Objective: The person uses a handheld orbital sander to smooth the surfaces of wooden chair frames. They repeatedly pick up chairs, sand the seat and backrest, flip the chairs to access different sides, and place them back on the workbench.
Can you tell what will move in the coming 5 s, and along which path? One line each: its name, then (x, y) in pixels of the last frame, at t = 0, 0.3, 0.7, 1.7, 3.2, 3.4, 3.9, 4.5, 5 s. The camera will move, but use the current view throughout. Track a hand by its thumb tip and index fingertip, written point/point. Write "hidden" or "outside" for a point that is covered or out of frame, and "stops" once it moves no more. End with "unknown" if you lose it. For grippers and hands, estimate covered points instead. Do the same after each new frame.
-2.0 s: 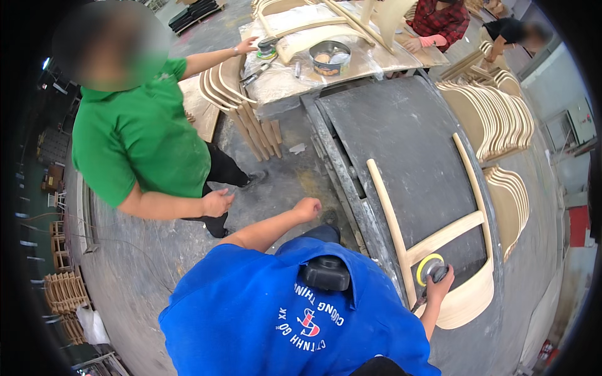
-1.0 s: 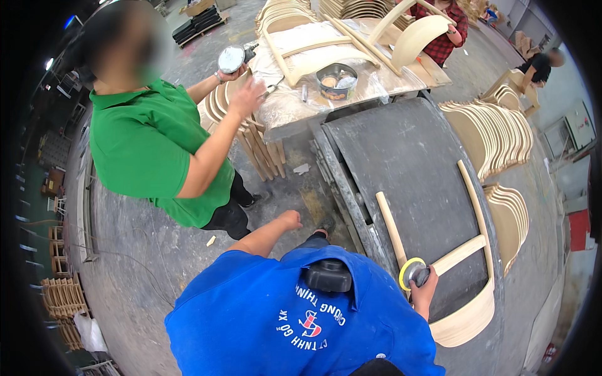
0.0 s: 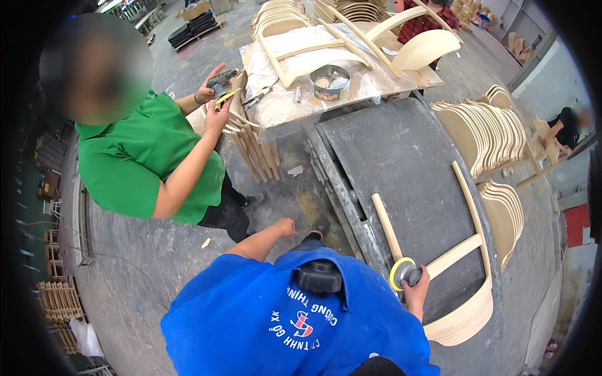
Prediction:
orbital sander with yellow pad: (405, 274) (431, 221) (429, 221) (436, 211) (430, 221) (416, 234) (402, 262) (404, 270) (400, 268)
air hose with metal coupling: hidden (410, 280) (406, 272) (273, 156) (238, 183) stops
left hand: (296, 235)/(292, 231) (287, 236)/(283, 231) (271, 239)/(266, 236) (292, 169)/(294, 173) (273, 245)/(272, 243) (275, 250)/(273, 250) (290, 246)/(287, 245) (310, 243)/(309, 238) (302, 238)/(300, 236)
right hand: (403, 283)/(422, 266) (429, 227)/(446, 216) (421, 236)/(421, 239) (399, 199)/(415, 181) (427, 225)/(444, 213) (415, 241)/(431, 225) (398, 271)/(417, 253) (401, 279)/(420, 262) (397, 277)/(415, 259)

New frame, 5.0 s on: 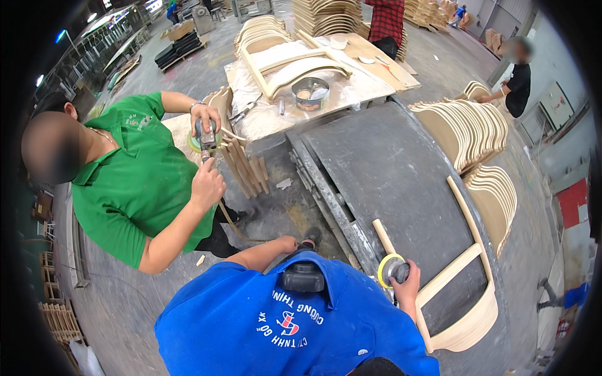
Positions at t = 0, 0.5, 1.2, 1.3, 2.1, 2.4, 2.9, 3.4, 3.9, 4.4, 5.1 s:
orbital sander with yellow pad: (394, 271) (387, 258) (384, 187) (383, 183) (396, 190) (396, 190) (396, 190) (396, 190) (399, 199) (401, 199) (404, 184)
air hose with metal coupling: (230, 221) (230, 221) (230, 221) (230, 221) (230, 221) (230, 221) (366, 181) (469, 284) (364, 296) (376, 272) (406, 218)
left hand: (295, 249)/(294, 247) (300, 253)/(300, 249) (207, 190)/(204, 185) (215, 201)/(208, 199) (207, 237)/(206, 229) (211, 233)/(214, 221) (311, 200)/(319, 188) (356, 219)/(371, 207) (388, 194)/(411, 189) (399, 197)/(413, 191) (412, 175)/(435, 197)
right hand: (391, 280)/(408, 261) (386, 266)/(400, 245) (387, 195)/(389, 173) (388, 189)/(389, 169) (376, 202)/(386, 184) (335, 221)/(338, 209) (330, 189)/(336, 178) (429, 260)/(435, 255) (359, 304)/(361, 305) (366, 283)/(371, 289) (408, 227)/(414, 229)

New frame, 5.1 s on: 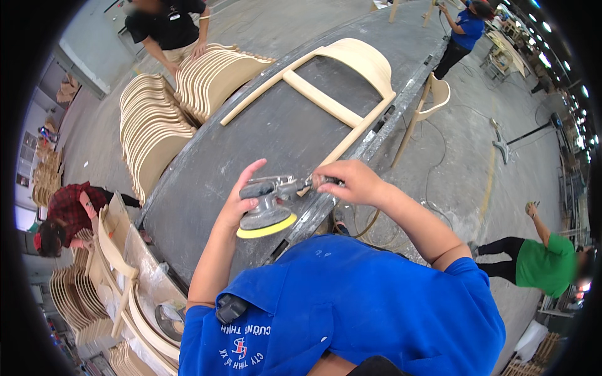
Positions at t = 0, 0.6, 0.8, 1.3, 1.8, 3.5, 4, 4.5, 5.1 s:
orbital sander with yellow pad: (266, 207) (257, 211) (262, 204) (290, 200) (262, 199) hidden hidden hidden hidden
wooden chair back frame: (425, 108) (425, 108) (425, 108) (425, 108) (425, 108) (425, 108) (425, 108) (411, 118) (424, 133)
air hose with metal coupling: (369, 224) (405, 237) (404, 231) hidden hidden hidden hidden hidden hidden
left hand: (261, 204)/(265, 161) (253, 226)/(250, 148) (263, 223)/(258, 149) (286, 205)/(280, 152) (168, 346)/(162, 332) unknown
right hand: (320, 191)/(317, 182) (310, 209)/(310, 203) (315, 208)/(309, 194) (301, 213)/(278, 172) (260, 203)/(245, 191) (565, 263)/(582, 245) (573, 222)/(577, 221) (459, 223)/(454, 232) (446, 236)/(443, 243)

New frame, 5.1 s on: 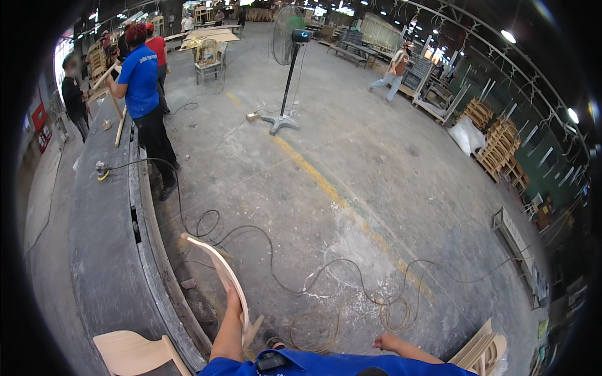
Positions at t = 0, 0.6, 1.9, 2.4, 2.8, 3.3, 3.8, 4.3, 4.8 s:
wooden chair back frame: (230, 291) (366, 332) hidden hidden hidden hidden hidden hidden hidden
left hand: (230, 279)/(241, 286) (369, 372)/(361, 366) unknown
right hand: (371, 345)/(375, 345) (422, 312)/(371, 315) unknown

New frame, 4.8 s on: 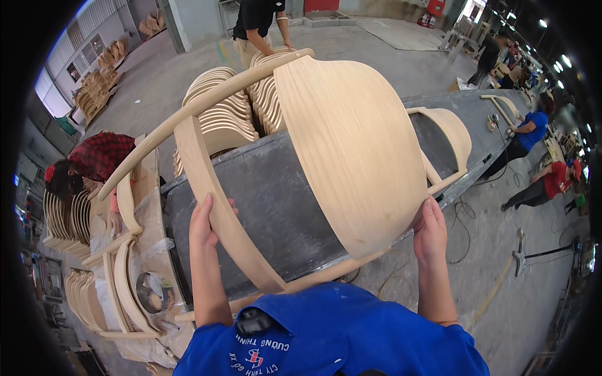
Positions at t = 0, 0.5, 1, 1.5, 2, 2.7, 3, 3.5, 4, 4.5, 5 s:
orbital sander with yellow pad: (332, 208) (332, 208) (332, 208) (332, 208) (332, 208) (358, 190) (368, 183) (322, 190) (340, 216) (326, 211) (317, 187)
wooden chair back frame: (287, 179) (275, 188) (269, 200) (269, 209) (278, 217) (280, 218) (283, 216) (285, 216) (287, 213) (289, 212) (291, 211)
air hose with metal coupling: (354, 276) (354, 276) (354, 276) (354, 276) (354, 276) (354, 276) (367, 239) (360, 242) (358, 266) (356, 262) (355, 242)
left hand: (208, 194)/(218, 193) (201, 193)/(210, 193) (209, 203)/(217, 205) (212, 206)/(220, 209) (225, 209)/(231, 211) (266, 283)/(255, 274) (271, 288)/(261, 277) (273, 286)/(263, 276) (276, 284)/(266, 274) (279, 283)/(269, 274) (281, 281)/(271, 271)
right hand: (428, 200)/(414, 191) (392, 184)/(380, 181) (365, 184)/(356, 185) (351, 181)/(342, 182) (349, 195)/(343, 197) (360, 193)/(361, 180) (370, 187)/(374, 167) (336, 197)/(319, 178) (352, 225)/(337, 208) (338, 220)/(321, 205) (329, 187)/(310, 178)

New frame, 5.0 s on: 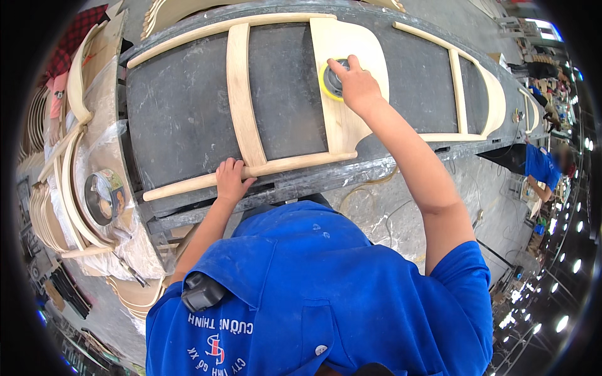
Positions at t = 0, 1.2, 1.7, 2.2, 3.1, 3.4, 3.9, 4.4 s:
orbital sander with yellow pad: (339, 79) (353, 106) (373, 70) (408, 114) (381, 187) (368, 172) (365, 119) (368, 119)
wooden chair back frame: (286, 94) (288, 89) (286, 92) (294, 79) (384, 10) (464, 30) hidden outside
air hose with metal coupling: (378, 180) (371, 188) (391, 195) (424, 231) hidden hidden (376, 183) (373, 187)
left hand: (252, 180)/(243, 166) (256, 177)/(248, 163) (258, 172)/(252, 155) (285, 164)/(286, 151) outside unknown
right hand: (352, 85)/(332, 65) (354, 122)/(342, 103) (367, 90)/(390, 69) (404, 125)/(434, 100) (377, 193)/(389, 172) (366, 178)/(374, 156) (364, 124)/(376, 105) (369, 124)/(380, 106)

